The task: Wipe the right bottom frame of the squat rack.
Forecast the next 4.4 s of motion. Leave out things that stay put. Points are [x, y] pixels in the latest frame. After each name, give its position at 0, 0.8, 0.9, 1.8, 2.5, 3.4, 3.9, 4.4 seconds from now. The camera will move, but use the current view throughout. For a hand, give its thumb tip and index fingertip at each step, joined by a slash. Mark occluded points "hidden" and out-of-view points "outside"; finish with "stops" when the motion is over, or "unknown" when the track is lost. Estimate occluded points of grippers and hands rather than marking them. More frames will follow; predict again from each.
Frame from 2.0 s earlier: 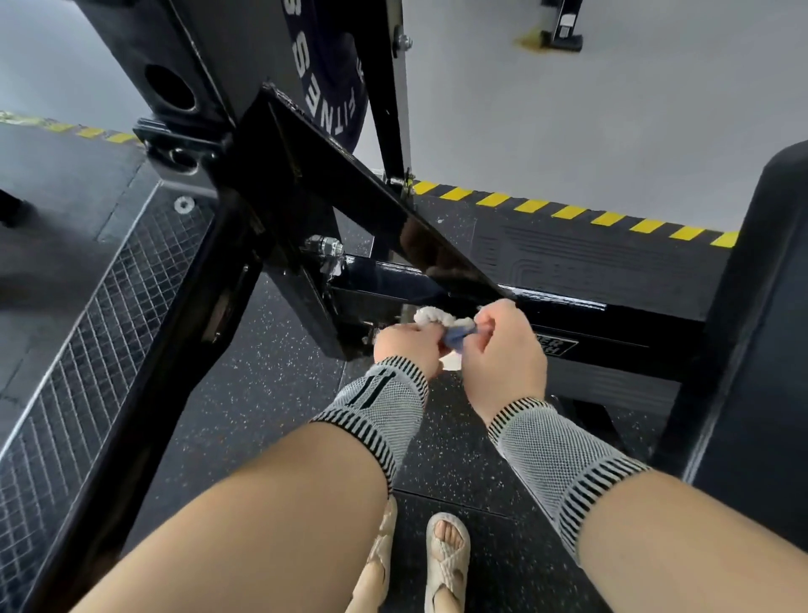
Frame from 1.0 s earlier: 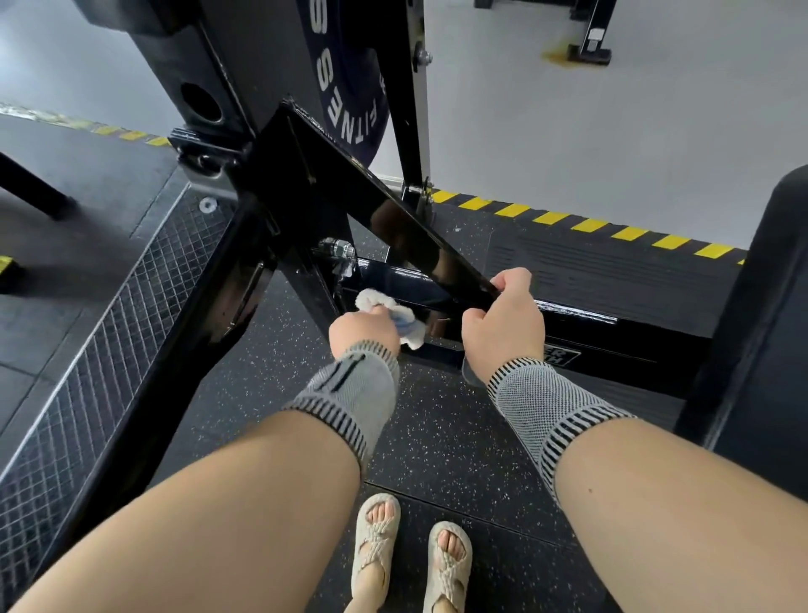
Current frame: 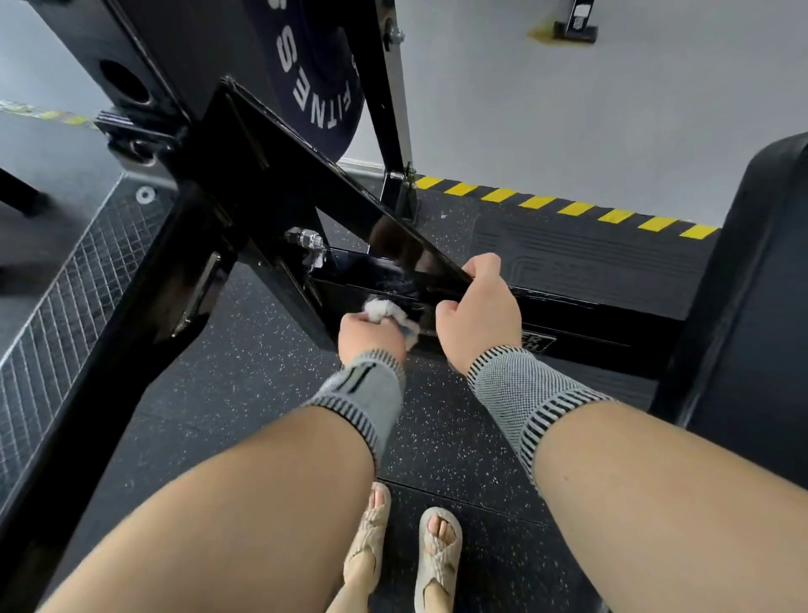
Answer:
white and blue cloth: [393, 319] [406, 318] [420, 315] [396, 278] [435, 324] [388, 348] [412, 381] [396, 331]
left hand: [384, 316]/[372, 313] [400, 307]/[385, 308] [411, 304]/[398, 302] [394, 288]/[391, 280] [367, 337]/[382, 304] [322, 366]/[344, 344] [364, 383]/[377, 364] [370, 365]/[376, 338]
right hand: [450, 297]/[463, 272] [457, 338]/[474, 264] [458, 339]/[477, 262] [450, 340]/[477, 258] [451, 325]/[454, 329] [406, 358]/[402, 349] [421, 384]/[417, 380] [389, 342]/[386, 330]

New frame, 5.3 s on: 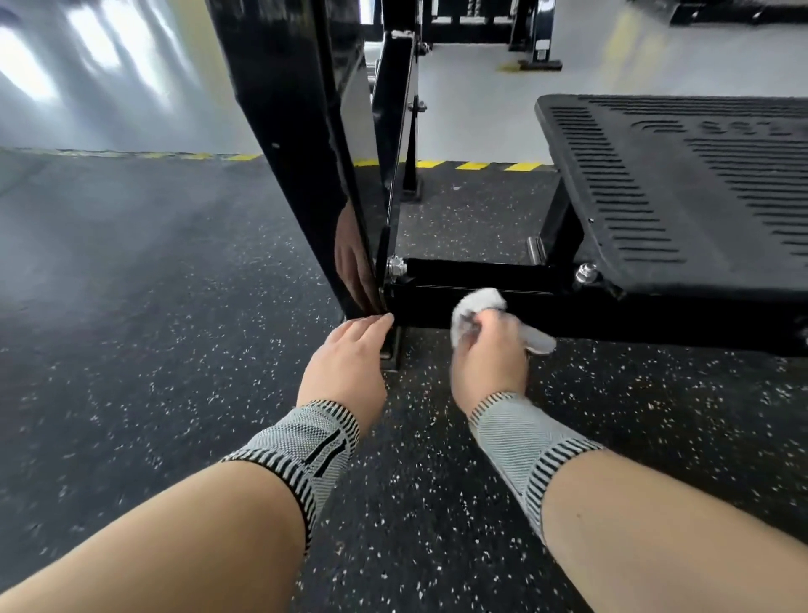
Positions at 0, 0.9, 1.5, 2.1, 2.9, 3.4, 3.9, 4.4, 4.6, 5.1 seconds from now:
white and blue cloth: [486, 313] [634, 329] [724, 326] [715, 330] [530, 328] [782, 320] [722, 329] outside outside hidden
left hand: [361, 350]/[383, 292] [488, 352]/[515, 291] [619, 367]/[652, 302] [558, 363]/[581, 298] [453, 346]/[474, 289] [579, 374]/[607, 308] [622, 380]/[650, 320] outside/[763, 560] outside unknown
right hand: [475, 330]/[471, 318] [586, 347]/[599, 318] [712, 352]/[722, 313] [666, 340]/[686, 306] [522, 357]/[500, 315] [700, 334]/[704, 327] [714, 345]/[723, 331] outside outside unknown

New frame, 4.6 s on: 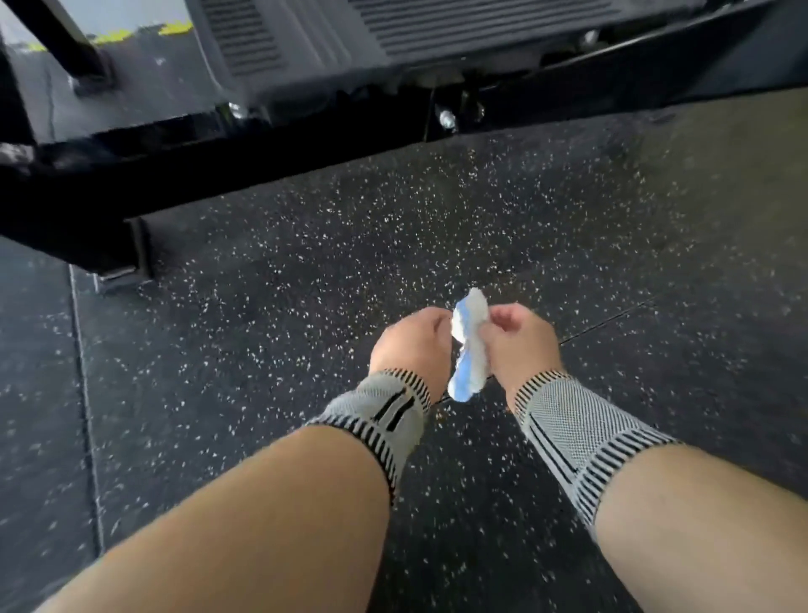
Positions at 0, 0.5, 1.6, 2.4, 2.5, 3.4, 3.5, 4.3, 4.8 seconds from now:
white and blue cloth: [468, 343] outside hidden hidden hidden hidden hidden hidden hidden
left hand: [439, 313]/[447, 315] outside unknown
right hand: [475, 319]/[473, 317] outside unknown

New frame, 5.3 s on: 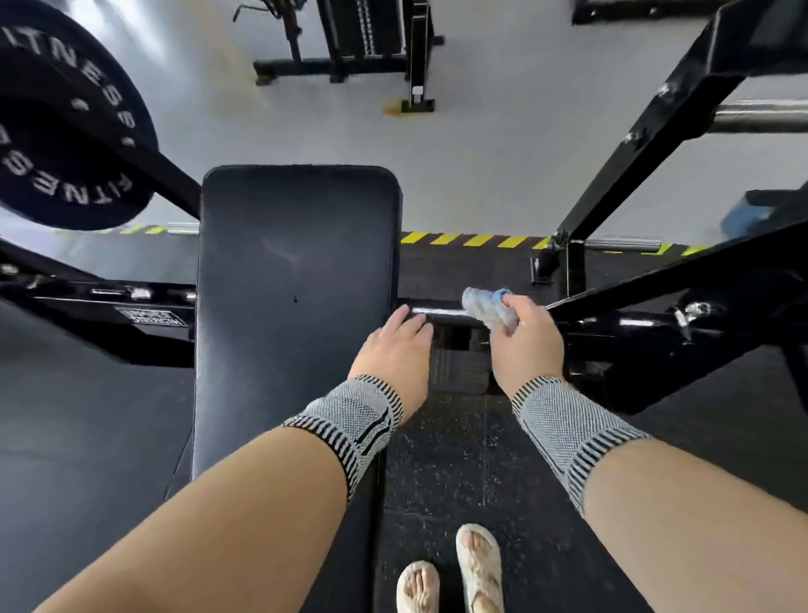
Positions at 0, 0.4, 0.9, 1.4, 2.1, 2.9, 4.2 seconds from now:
white and blue cloth: [489, 308] [484, 328] [472, 329] [485, 320] [460, 341] [523, 348] [575, 352]
left hand: [417, 358]/[428, 313] [400, 352]/[406, 314] [399, 354]/[409, 319] [400, 358]/[413, 329] [401, 359]/[416, 313] [401, 358]/[418, 310] [492, 366]/[507, 315]
right hand: [506, 324]/[506, 296] [497, 323]/[496, 313] [495, 325]/[491, 305] [499, 318]/[499, 301] [437, 348]/[434, 337] [511, 369]/[500, 347] [580, 363]/[568, 348]

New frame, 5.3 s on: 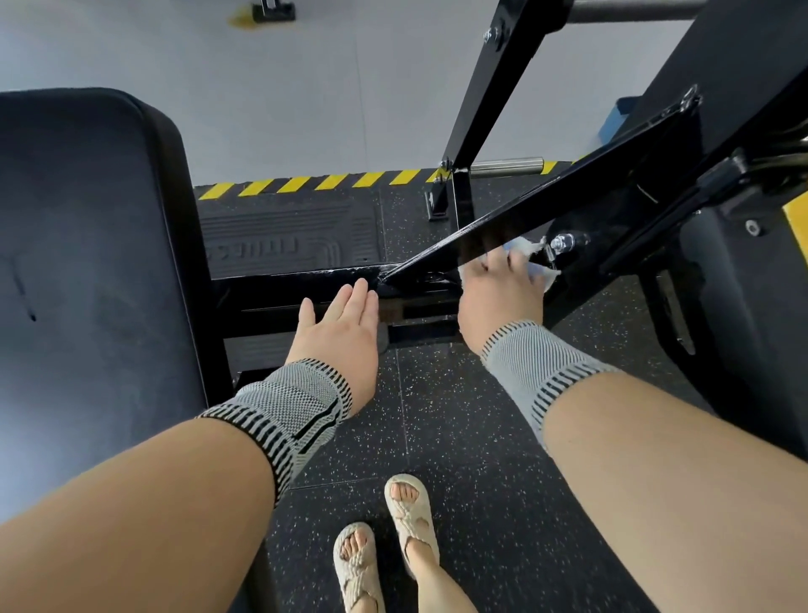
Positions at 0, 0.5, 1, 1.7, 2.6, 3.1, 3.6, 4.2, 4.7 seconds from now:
white and blue cloth: [515, 258] [480, 276] [384, 308] [406, 308] [465, 310] [452, 352] [425, 418] [424, 334] [417, 331]
left hand: [360, 357]/[369, 282] [362, 359]/[368, 281] [336, 350]/[368, 279] [352, 355]/[367, 281] [383, 357]/[370, 286] [385, 420]/[400, 356] [392, 449]/[399, 396] [398, 373]/[395, 345] [392, 370]/[384, 345]
right hand: [475, 289]/[474, 257] [481, 289]/[494, 255] [394, 311]/[397, 302] [425, 305]/[426, 304] [493, 300]/[491, 298] [453, 354]/[455, 349] [429, 415]/[426, 410] [405, 342]/[399, 325] [398, 341]/[388, 333]

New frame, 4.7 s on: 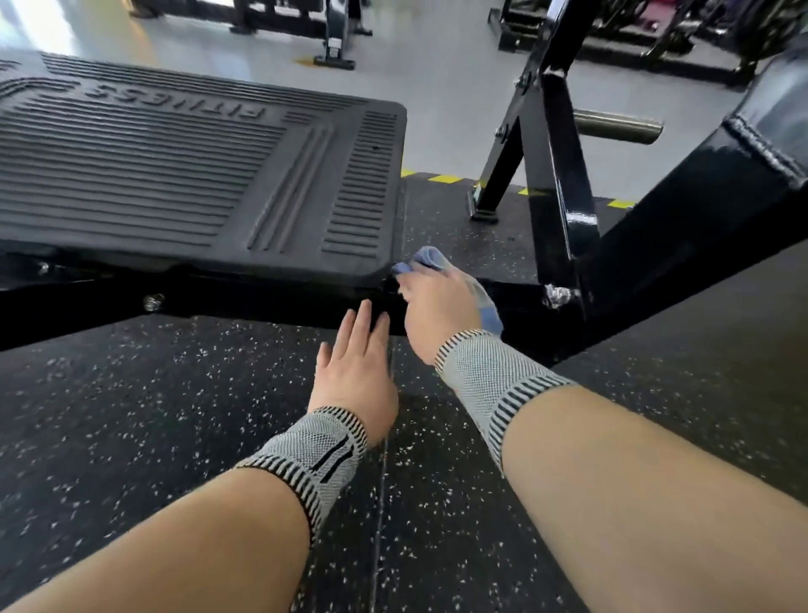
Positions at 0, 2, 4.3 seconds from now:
white and blue cloth: [454, 282] [206, 298] hidden
left hand: [381, 367]/[376, 299] [206, 305]/[208, 308] [442, 340]/[450, 319]
right hand: [407, 297]/[389, 280] [243, 330]/[219, 294] unknown

